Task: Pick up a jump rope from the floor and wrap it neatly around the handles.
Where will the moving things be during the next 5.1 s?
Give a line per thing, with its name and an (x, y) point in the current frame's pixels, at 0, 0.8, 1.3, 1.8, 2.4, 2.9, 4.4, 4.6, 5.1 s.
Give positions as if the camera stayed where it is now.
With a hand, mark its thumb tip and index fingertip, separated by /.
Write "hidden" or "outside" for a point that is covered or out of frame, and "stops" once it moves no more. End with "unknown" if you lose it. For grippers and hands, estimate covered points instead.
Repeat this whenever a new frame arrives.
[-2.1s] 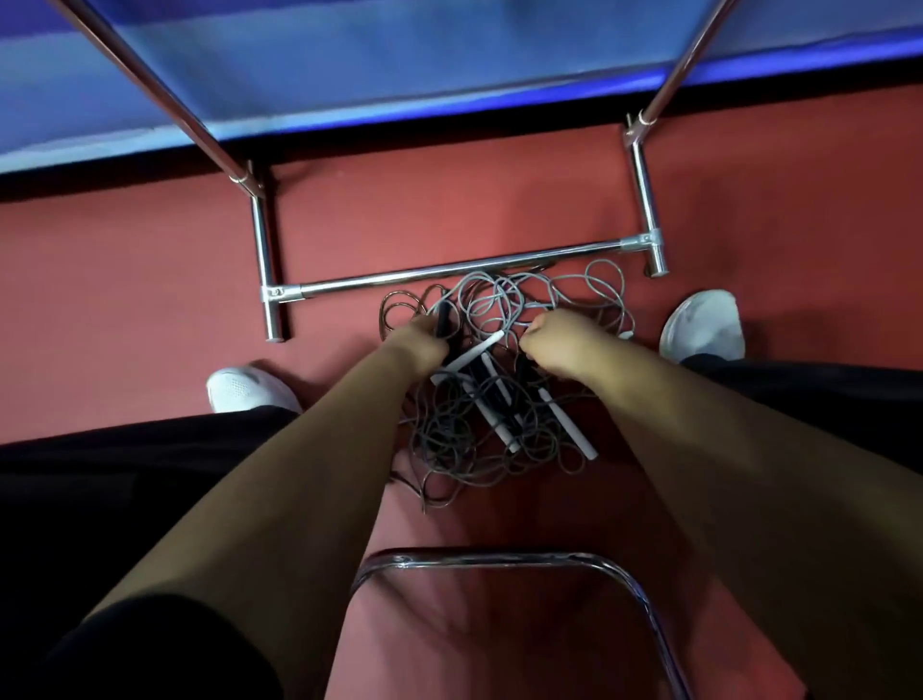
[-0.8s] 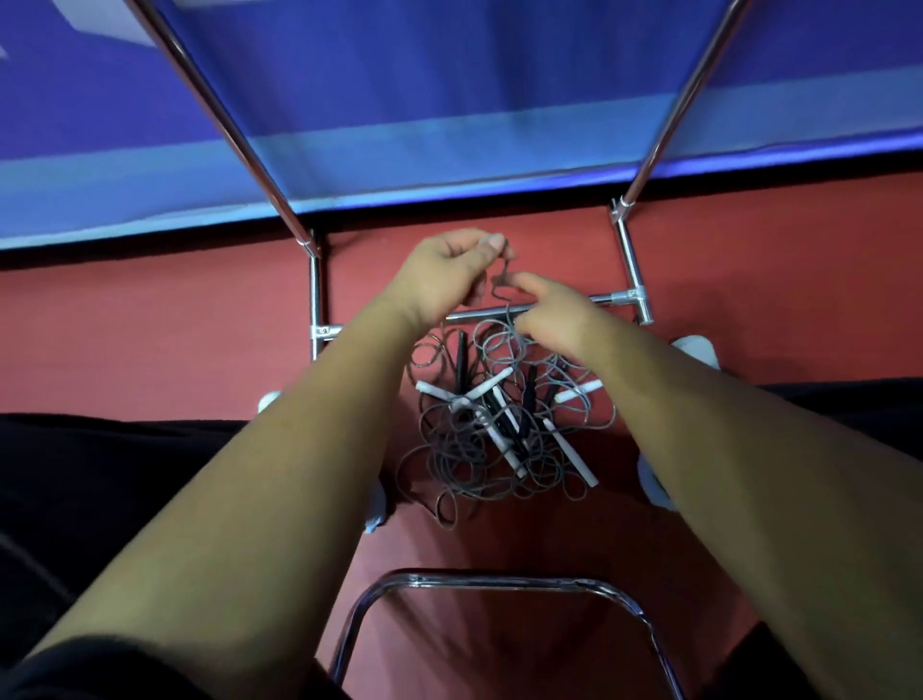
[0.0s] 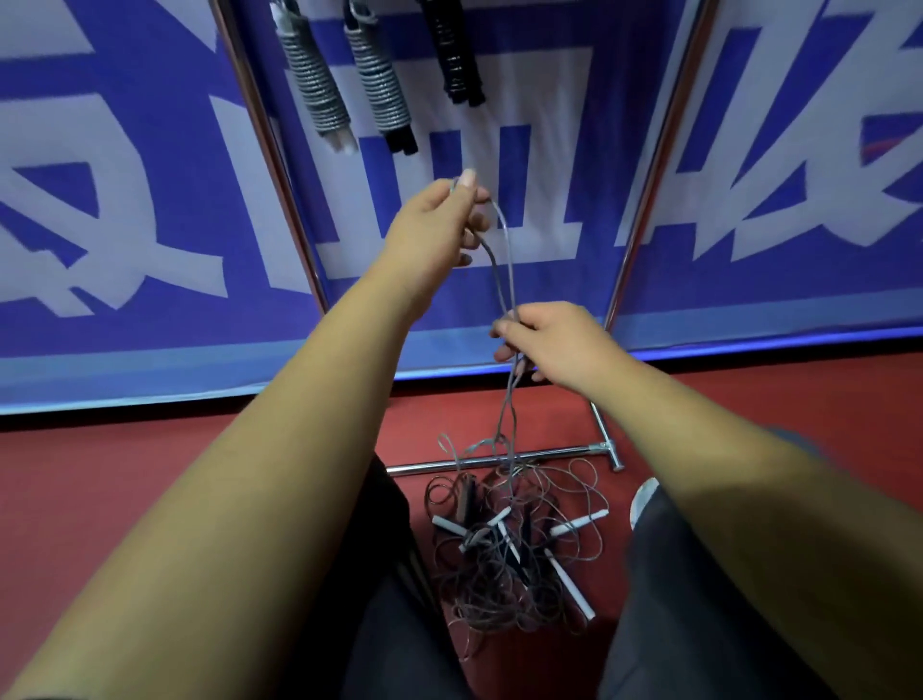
gray jump rope with white handles: (511, 332) (533, 351) (492, 358) (495, 359) (471, 348) (469, 363) (471, 368) (461, 356) (480, 395)
left hand: (471, 175)/(488, 209) (536, 355)/(533, 378) (477, 282)/(484, 304) (442, 262)/(457, 283) (413, 253)/(433, 271) (450, 267)/(469, 284) (465, 286)/(461, 268) (467, 287)/(462, 275) (434, 282)/(446, 272)
right hand: (501, 323)/(496, 337) (584, 261)/(564, 291) (517, 386)/(496, 385) (550, 367)/(546, 372) (581, 399)/(581, 409) (504, 376)/(509, 371) (467, 386)/(468, 394) (465, 391)/(469, 378) (472, 423)/(479, 432)

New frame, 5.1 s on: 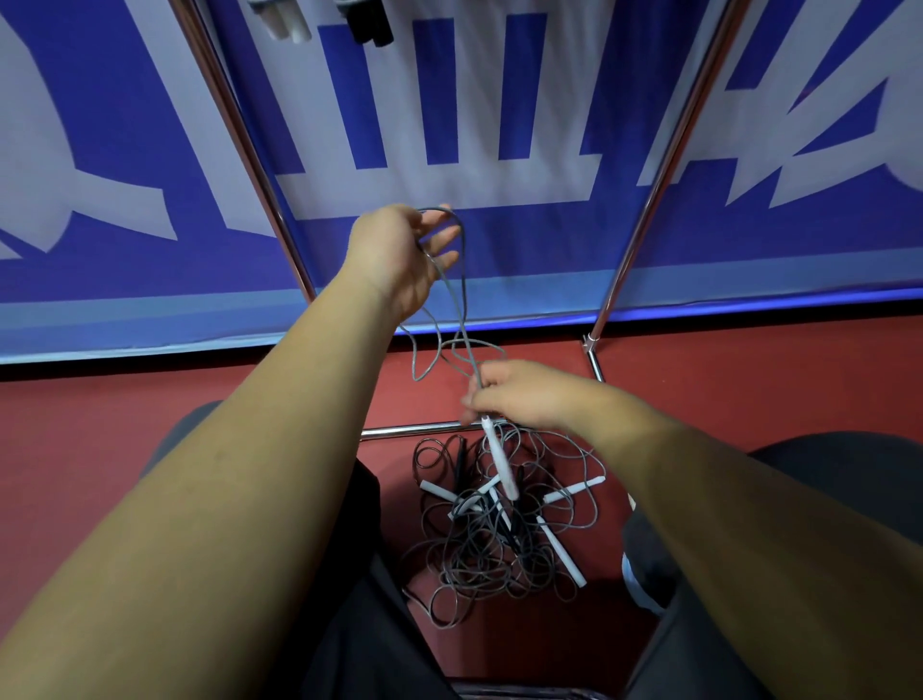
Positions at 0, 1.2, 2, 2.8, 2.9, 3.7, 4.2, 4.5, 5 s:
gray jump rope with white handles: (473, 368) (510, 336) (576, 320) (535, 371) (528, 381) (564, 337) (535, 363) (538, 343) (549, 342)
left hand: (419, 229)/(434, 216) (426, 288)/(433, 327) (502, 298)/(497, 351) (479, 272)/(491, 256) (479, 260)/(484, 237) (513, 350)/(511, 357) (496, 222)/(477, 236) (469, 293)/(487, 291) (516, 301)/(509, 309)
right hand: (463, 400)/(471, 409) (510, 301)/(515, 318) (626, 272)/(609, 291) (518, 360)/(498, 353) (491, 366)/(481, 368) (572, 248)/(557, 267) (504, 334)/(482, 337) (532, 274)/(518, 290) (541, 288)/(530, 289)

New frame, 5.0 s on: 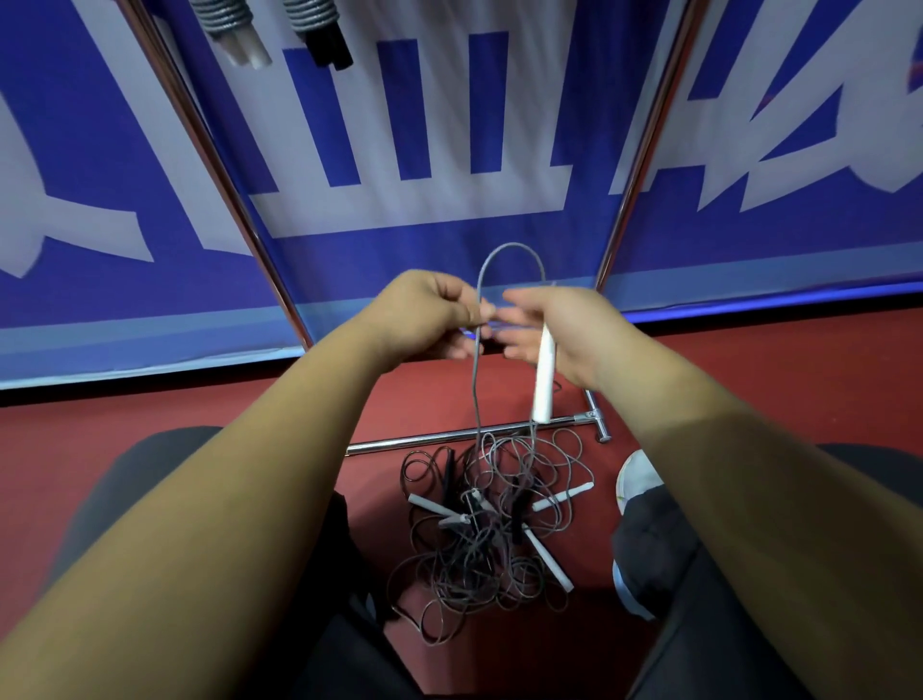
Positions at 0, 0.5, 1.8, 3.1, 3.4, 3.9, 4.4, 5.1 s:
gray jump rope with white handles: (522, 354) (504, 370) (502, 393) (506, 397) (505, 412) (508, 388) (500, 338) (487, 302)
left hand: (487, 314)/(481, 322) (435, 290)/(445, 298) (443, 347)/(463, 348) (478, 303)/(473, 337) (468, 351)/(497, 326) (472, 321)/(473, 323) (460, 299)/(464, 305) (471, 263)/(467, 266)
right hand: (512, 300)/(503, 301) (479, 320)/(473, 328) (496, 309)/(485, 314) (498, 367)/(477, 368) (495, 382)/(476, 387) (482, 365)/(474, 367) (479, 350)/(485, 349) (457, 341)/(472, 312)

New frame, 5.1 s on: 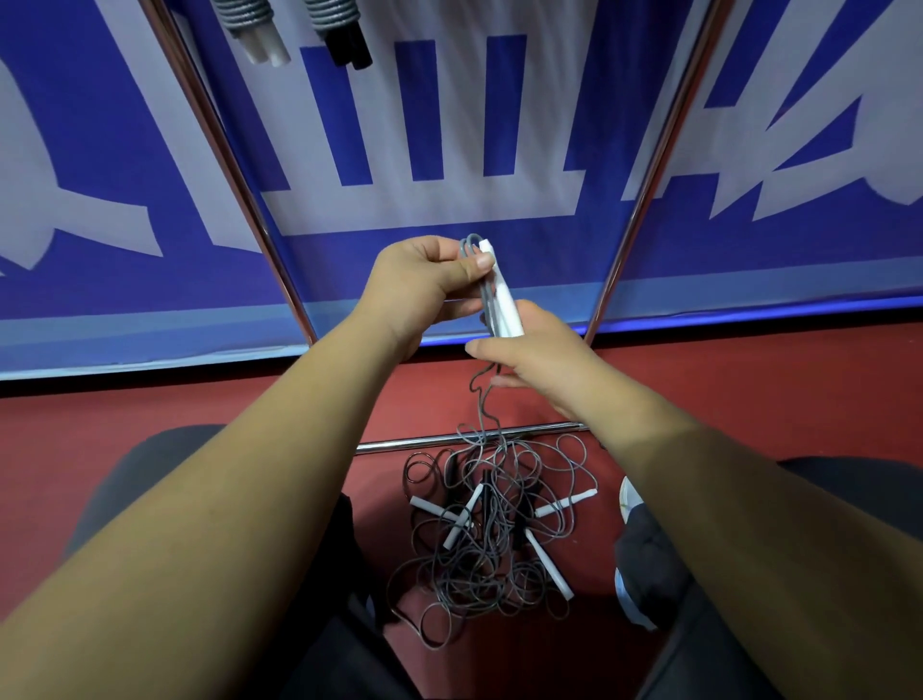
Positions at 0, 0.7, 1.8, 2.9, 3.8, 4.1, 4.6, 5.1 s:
gray jump rope with white handles: (499, 306) (502, 297) (566, 275) (506, 373) (524, 289) (531, 280) (506, 289) (517, 279)
left hand: (485, 266)/(480, 269) (487, 255)/(489, 269) (479, 363)/(482, 377) (491, 341)/(501, 324) (483, 306)/(485, 319) (493, 305)/(483, 308) (491, 242)/(499, 259) (488, 230)/(492, 262)
right hand: (468, 344)/(483, 315) (479, 332)/(491, 331) (535, 283)/(543, 286) (507, 423)/(508, 411) (504, 314)/(510, 310) (530, 255)/(514, 294) (494, 316)/(488, 312) (503, 307)/(500, 298)

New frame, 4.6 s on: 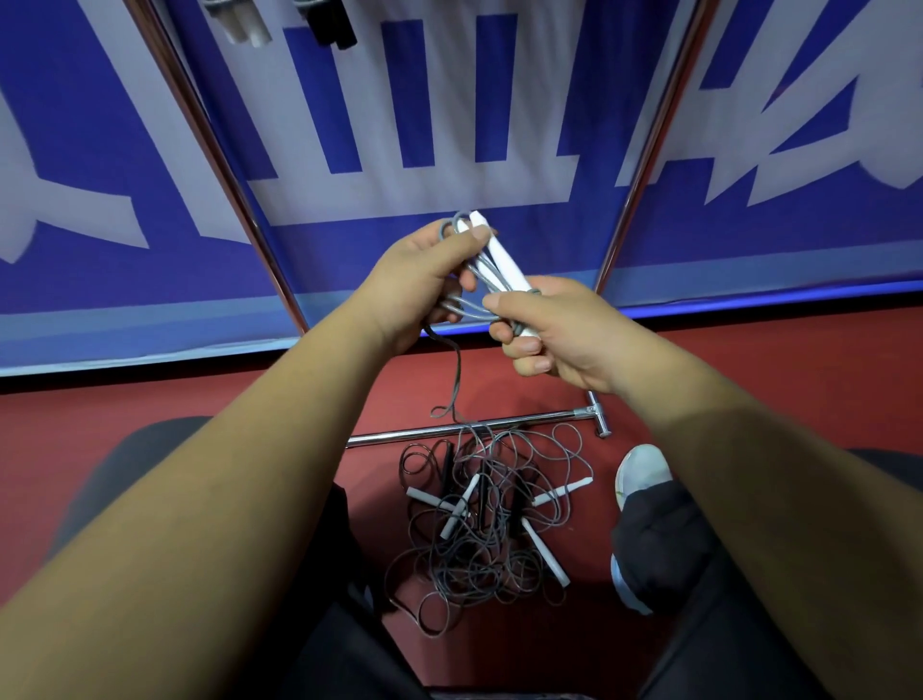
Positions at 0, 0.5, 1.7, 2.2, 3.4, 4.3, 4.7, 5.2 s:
gray jump rope with white handles: (498, 277) (508, 267) (476, 349) (493, 361) (610, 109) (615, 178) (551, 221) (547, 225)
left hand: (482, 229)/(491, 246) (478, 216)/(484, 249) (474, 320)/(479, 313) (491, 339)/(500, 327) (483, 158)/(486, 153) (502, 286)/(513, 295) (526, 281)/(535, 316) (477, 303)/(498, 325)
right hand: (486, 304)/(480, 300) (495, 296)/(492, 286) (504, 388)/(473, 380) (511, 392)/(512, 388) (631, 64)/(576, 140) (606, 190)/(578, 206) (550, 225)/(525, 244) (564, 236)/(530, 241)

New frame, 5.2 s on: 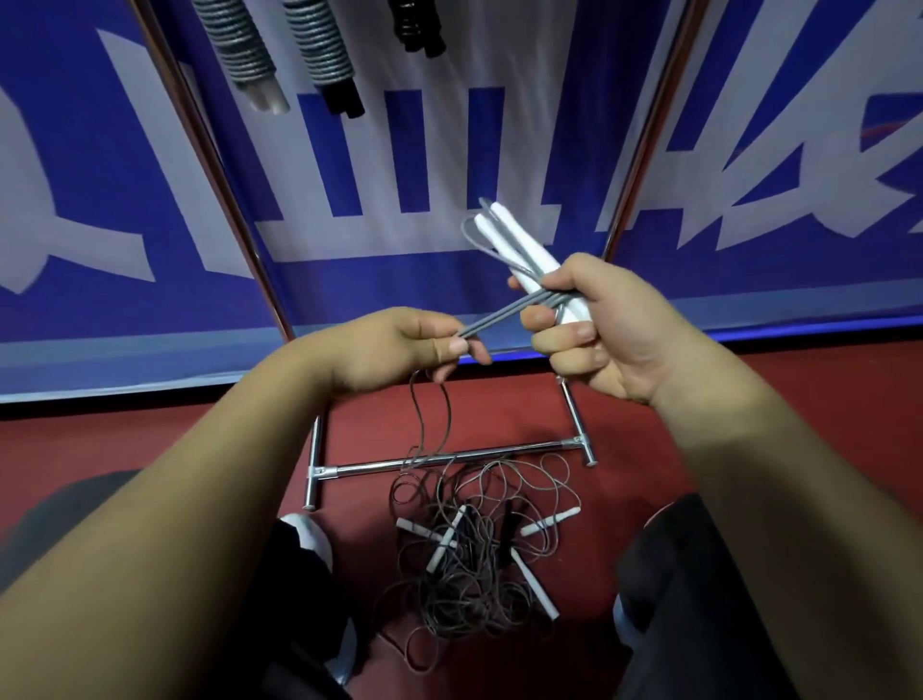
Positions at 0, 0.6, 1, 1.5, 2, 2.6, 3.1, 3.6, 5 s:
gray jump rope with white handles: (531, 271) (466, 324) (449, 398) (486, 337) (502, 302) (506, 295) (496, 313) (471, 359) (499, 329)
left hand: (468, 339)/(487, 358) (452, 331)/(468, 327) (464, 344)/(476, 335) (445, 354)/(457, 344) (475, 303)/(465, 339) (465, 333)/(469, 352) (473, 361)/(454, 380) (456, 346)/(480, 338) (464, 316)/(452, 340)
right hand: (545, 281)/(516, 285) (484, 363)/(499, 369) (463, 429)/(469, 432) (491, 362)/(489, 359) (513, 274)/(492, 320) (508, 294)/(507, 311) (497, 315)/(500, 327) (477, 374)/(431, 381) (496, 307)/(484, 341)

